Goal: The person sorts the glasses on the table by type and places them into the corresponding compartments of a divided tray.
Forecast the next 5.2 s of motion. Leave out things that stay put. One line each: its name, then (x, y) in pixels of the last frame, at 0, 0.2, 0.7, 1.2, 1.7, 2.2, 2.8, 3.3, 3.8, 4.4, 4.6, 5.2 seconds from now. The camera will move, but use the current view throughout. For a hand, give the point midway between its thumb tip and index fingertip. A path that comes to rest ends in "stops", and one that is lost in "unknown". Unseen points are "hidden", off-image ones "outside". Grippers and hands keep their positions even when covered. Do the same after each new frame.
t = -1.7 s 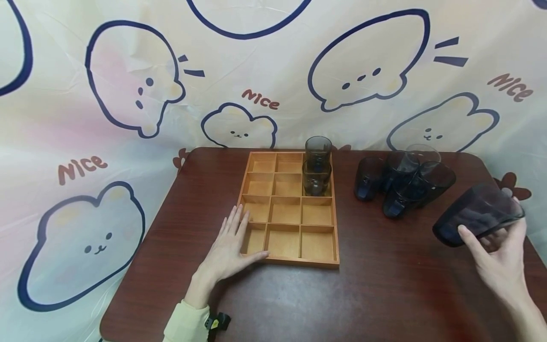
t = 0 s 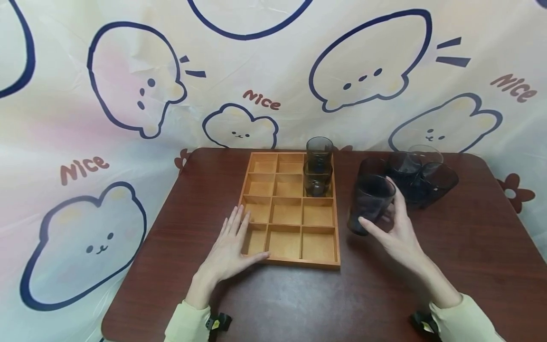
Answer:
smoky gray glass tumbler: (370, 203) (352, 198) (334, 194) (325, 198) (321, 201) (318, 203) stops
right hand: (369, 198) (350, 194) (329, 187) (320, 199) (315, 200) (312, 203) (313, 204) (312, 204) (320, 204) (343, 212) (351, 216) (385, 224)

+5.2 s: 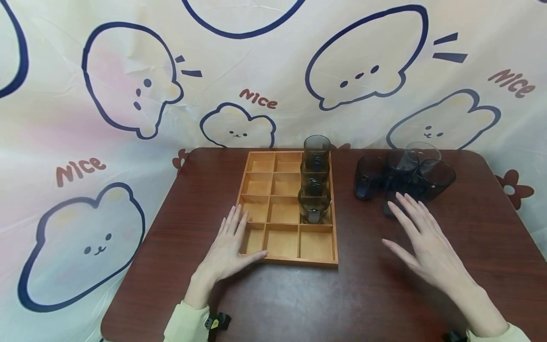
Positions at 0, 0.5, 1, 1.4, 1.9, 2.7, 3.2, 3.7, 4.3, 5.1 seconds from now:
smoky gray glass tumbler: (404, 189) (404, 189) (404, 189) (404, 189) (403, 194) (400, 196) (397, 197) (392, 204) (382, 212) (366, 217)
right hand: (382, 222) (412, 216) (418, 210) (413, 206) (405, 203) (394, 194) (392, 193) (388, 199) (380, 202) (366, 209)

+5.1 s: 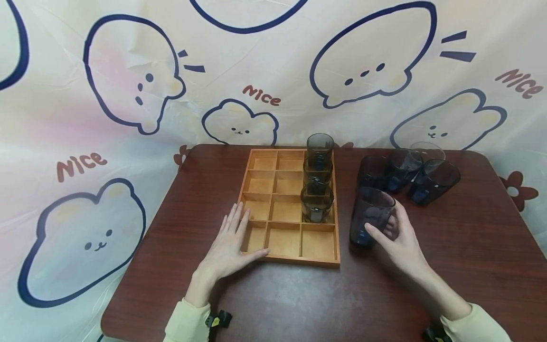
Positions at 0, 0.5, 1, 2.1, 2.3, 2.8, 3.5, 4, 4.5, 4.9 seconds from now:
smoky gray glass tumbler: (371, 218) (359, 221) (339, 223) (319, 232) (316, 234) (316, 237) (321, 235) stops
right hand: (369, 209) (356, 213) (336, 216) (314, 235) (312, 236) (310, 239) (315, 237) (322, 233) (356, 223) (382, 214)

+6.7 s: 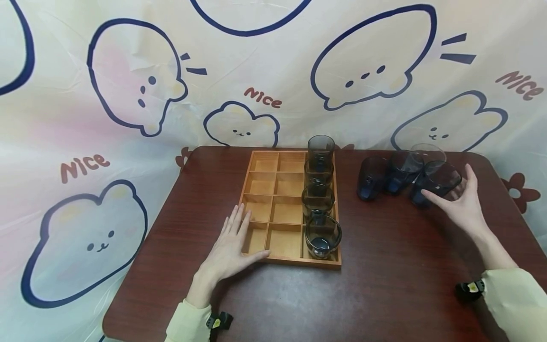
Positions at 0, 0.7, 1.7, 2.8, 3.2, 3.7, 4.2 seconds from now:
smoky gray glass tumbler: (437, 184) (436, 184) (437, 189) (407, 173) (378, 162) (354, 143) (327, 131)
right hand: (443, 176) (432, 181) (437, 180) (407, 162) (379, 146) (355, 126) (332, 116)

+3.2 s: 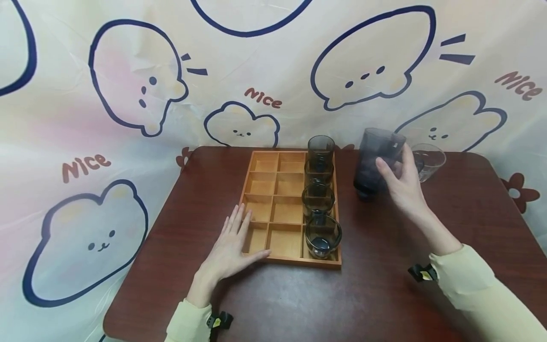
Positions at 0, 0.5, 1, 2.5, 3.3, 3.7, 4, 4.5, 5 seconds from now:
smoky gray glass tumbler: (378, 161) (354, 143) (327, 131) (293, 145) (290, 150) stops
right hand: (379, 146) (355, 126) (332, 117) (287, 138) (285, 146) stops

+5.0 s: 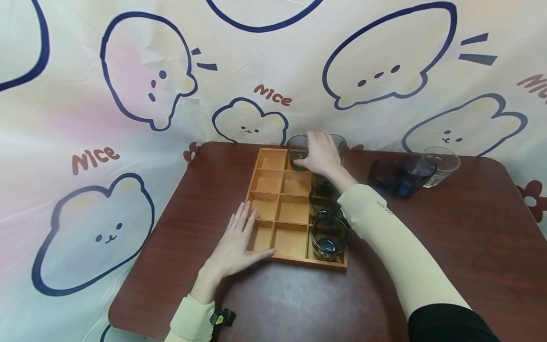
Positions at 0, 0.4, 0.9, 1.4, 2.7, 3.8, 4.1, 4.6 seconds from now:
right hand: (294, 147) (293, 144) (306, 126) (333, 136) (372, 176) (369, 166) (370, 165) (374, 150)

